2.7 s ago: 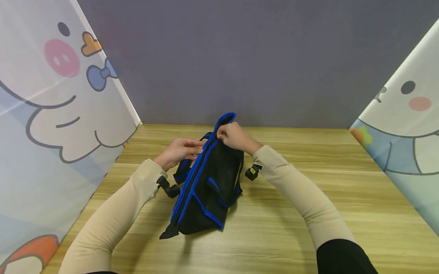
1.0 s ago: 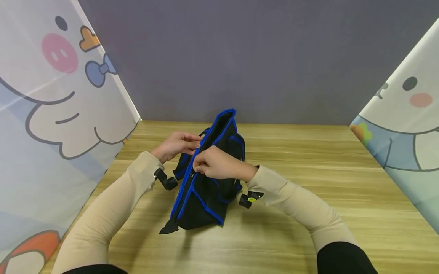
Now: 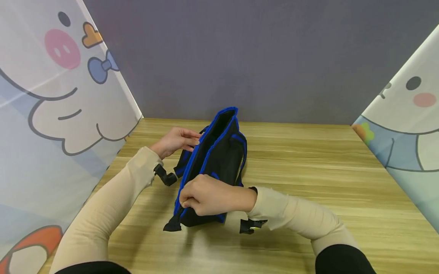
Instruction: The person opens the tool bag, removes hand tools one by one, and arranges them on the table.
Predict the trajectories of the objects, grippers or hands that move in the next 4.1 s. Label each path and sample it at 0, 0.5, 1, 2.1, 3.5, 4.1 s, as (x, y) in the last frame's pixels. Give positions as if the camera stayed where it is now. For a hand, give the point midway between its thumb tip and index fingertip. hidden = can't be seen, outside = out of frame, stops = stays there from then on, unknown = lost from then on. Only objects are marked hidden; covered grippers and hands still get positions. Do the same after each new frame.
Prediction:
left hand: (198, 140) (198, 141) (193, 154) (177, 169) (172, 166) (172, 166)
right hand: (182, 210) (179, 213) (204, 158) (243, 182) (236, 172) (212, 152)

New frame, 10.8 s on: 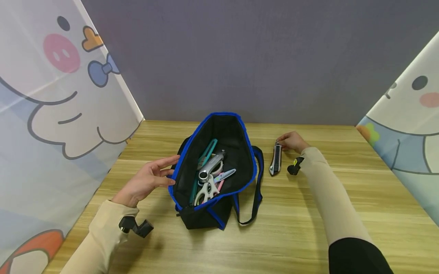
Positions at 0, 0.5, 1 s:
right hand: (280, 142) (283, 139) (281, 127)

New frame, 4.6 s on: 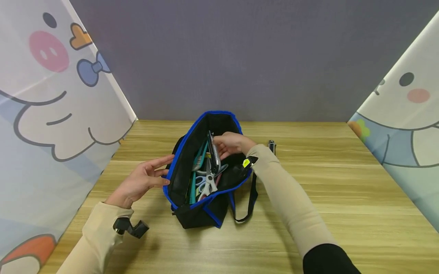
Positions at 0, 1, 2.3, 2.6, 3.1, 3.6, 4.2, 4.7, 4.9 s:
silver utility knife with ring end: (214, 151) (234, 133) (283, 139) (287, 147) (284, 153) (283, 155) stops
right hand: (212, 148) (234, 126) (288, 135) (294, 143) (291, 148) (287, 149) (292, 152) stops

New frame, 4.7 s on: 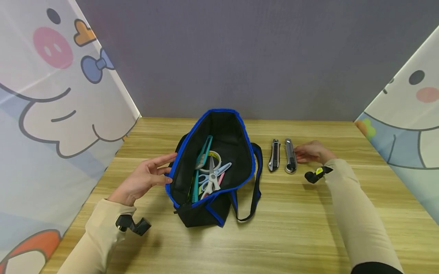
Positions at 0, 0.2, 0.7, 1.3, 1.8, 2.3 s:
right hand: (297, 152) (298, 149) (289, 135) (264, 124) (233, 124) (212, 134)

